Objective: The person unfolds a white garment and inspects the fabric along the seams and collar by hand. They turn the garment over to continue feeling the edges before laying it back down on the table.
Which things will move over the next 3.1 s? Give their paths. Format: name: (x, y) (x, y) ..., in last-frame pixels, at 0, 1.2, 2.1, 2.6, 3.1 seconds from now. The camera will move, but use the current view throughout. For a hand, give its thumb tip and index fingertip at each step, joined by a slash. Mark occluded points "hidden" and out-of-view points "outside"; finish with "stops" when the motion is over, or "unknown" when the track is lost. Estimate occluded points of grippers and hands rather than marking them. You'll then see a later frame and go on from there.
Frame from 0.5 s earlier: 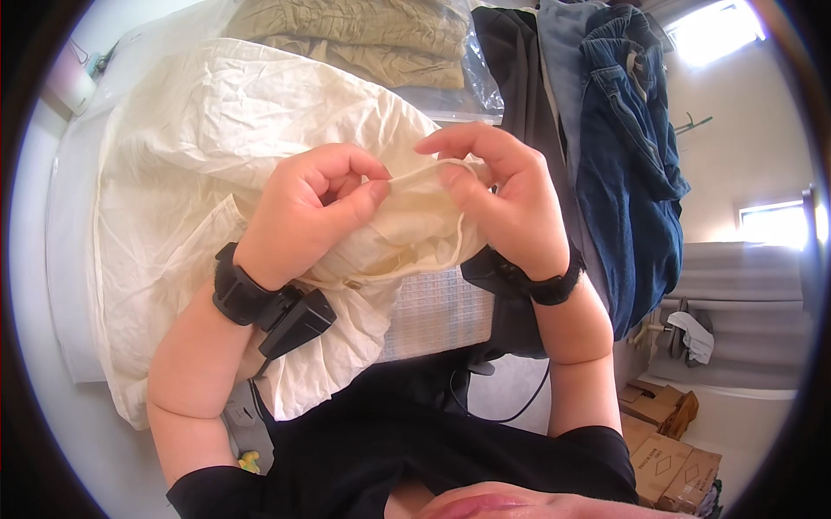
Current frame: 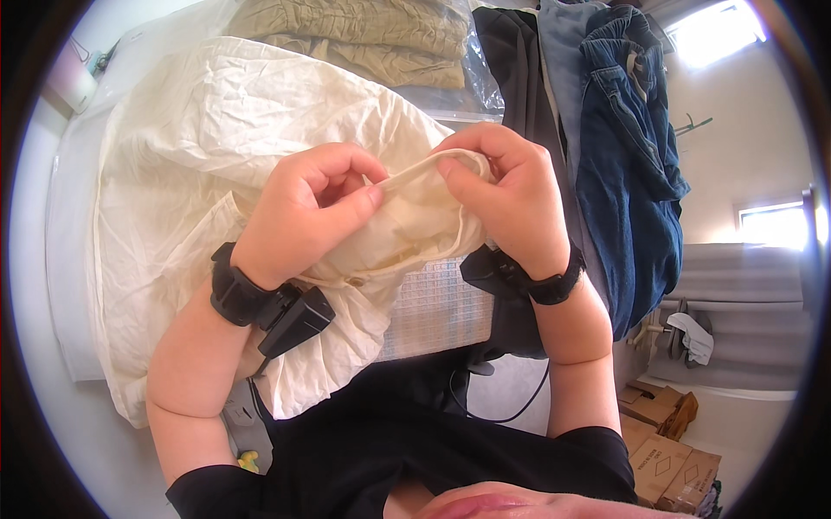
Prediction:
white garment: (253, 175) (212, 196) (199, 193) (199, 190) (190, 188)
left hand: (380, 189)/(383, 181) (360, 196)/(352, 191) (330, 197)/(322, 193) (317, 198)/(323, 187) (299, 192)/(299, 185)
right hand: (447, 166)/(446, 151) (427, 171)/(435, 157) (422, 168)/(437, 151) (425, 162)/(441, 147) (426, 160)/(441, 146)

